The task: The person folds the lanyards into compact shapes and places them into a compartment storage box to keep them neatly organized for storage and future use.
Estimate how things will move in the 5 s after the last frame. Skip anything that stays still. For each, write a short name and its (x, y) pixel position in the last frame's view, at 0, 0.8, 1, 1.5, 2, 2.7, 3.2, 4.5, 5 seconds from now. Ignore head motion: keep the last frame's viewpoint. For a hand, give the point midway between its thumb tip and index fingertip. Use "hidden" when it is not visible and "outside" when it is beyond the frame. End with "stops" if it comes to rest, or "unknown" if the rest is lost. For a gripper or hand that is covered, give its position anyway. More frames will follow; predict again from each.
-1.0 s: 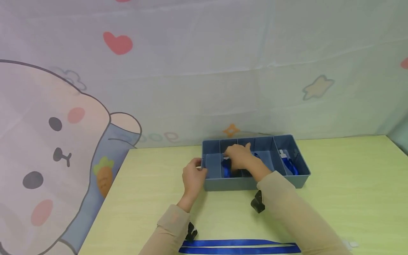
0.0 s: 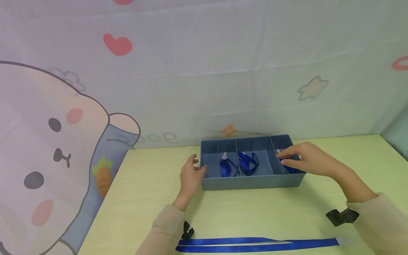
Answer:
blue lanyard with white clip: (259, 244) (259, 244) (259, 244) (259, 244) (258, 245) (257, 244) (258, 229) (256, 202) (257, 200)
left hand: (200, 158) (180, 179) (183, 199) (192, 235) (192, 238) (185, 238) (184, 227) (178, 193) (178, 195)
right hand: (273, 159) (309, 181) (313, 194) (321, 227) (321, 232) (324, 232) (325, 217) (329, 196) (329, 193)

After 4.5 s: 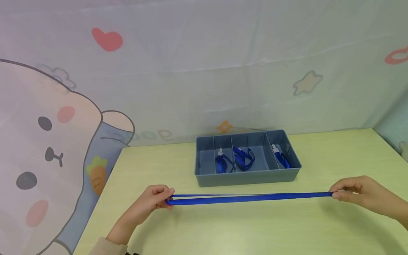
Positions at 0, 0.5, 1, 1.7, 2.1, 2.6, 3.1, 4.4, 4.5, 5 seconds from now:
blue lanyard with white clip: (252, 198) (253, 196) (255, 193) (261, 179) (262, 174) (261, 177) (257, 188) (252, 190) (252, 192) (259, 190)
left hand: (173, 191) (173, 193) (177, 196) (179, 178) (181, 174) (188, 171) (202, 171) (240, 173) (242, 174) (247, 173)
right hand: (323, 190) (324, 188) (328, 183) (335, 173) (333, 168) (324, 163) (305, 164) (258, 172) (256, 173) (250, 170)

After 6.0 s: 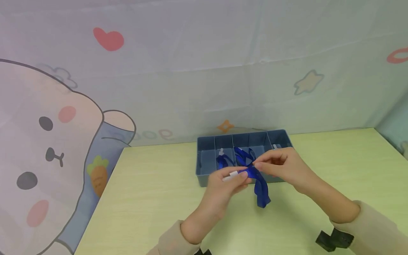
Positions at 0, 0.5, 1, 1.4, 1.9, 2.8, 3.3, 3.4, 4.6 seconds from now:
left hand: (244, 169) (242, 170) (229, 168) (220, 174) (218, 178) (218, 177) (217, 177) (217, 177) (219, 175)
right hand: (250, 165) (253, 177) (269, 190) (297, 192) unknown

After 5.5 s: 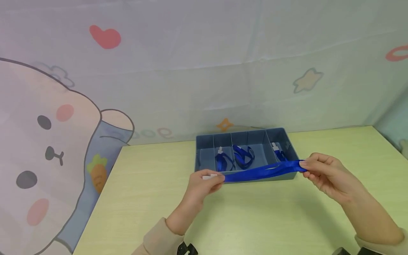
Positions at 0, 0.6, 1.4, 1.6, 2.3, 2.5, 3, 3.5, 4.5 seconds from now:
blue lanyard with white clip: (260, 173) (256, 176) (255, 178) (255, 179) (254, 178) (253, 177) (251, 174) (254, 180) (254, 179)
left hand: (221, 174) (229, 172) (246, 174) (247, 175) (249, 174) (249, 173) (247, 172) (239, 172) (237, 173)
right hand: (298, 163) (278, 168) (258, 174) (256, 175) (251, 174) (251, 174) (245, 177) (247, 177) (254, 177)

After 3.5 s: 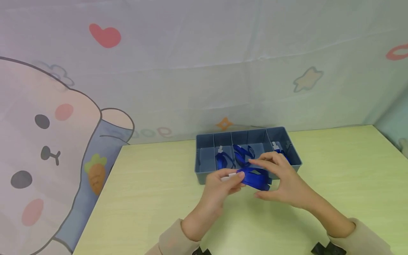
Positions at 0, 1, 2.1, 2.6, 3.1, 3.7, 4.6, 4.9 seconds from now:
left hand: (239, 171) (237, 172) (239, 177) (230, 174) (230, 173) (231, 175) (235, 177) (235, 177)
right hand: (248, 176) (254, 175) (262, 188) (262, 184) (258, 178) (262, 181) (268, 185) (268, 184)

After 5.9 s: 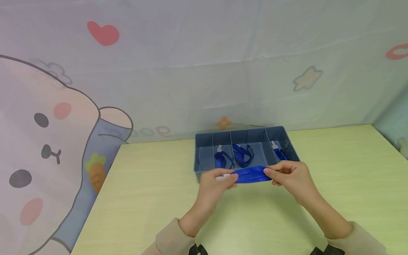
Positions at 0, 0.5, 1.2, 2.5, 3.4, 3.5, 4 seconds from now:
blue lanyard with white clip: (249, 175) (249, 174) (251, 174) (251, 176) (251, 171) (250, 171) (249, 166)
left hand: (233, 172) (236, 171) (243, 170) (247, 172) (246, 169) (245, 168) (242, 165)
right hand: (260, 169) (257, 171) (251, 173) (250, 173) (248, 174) stops

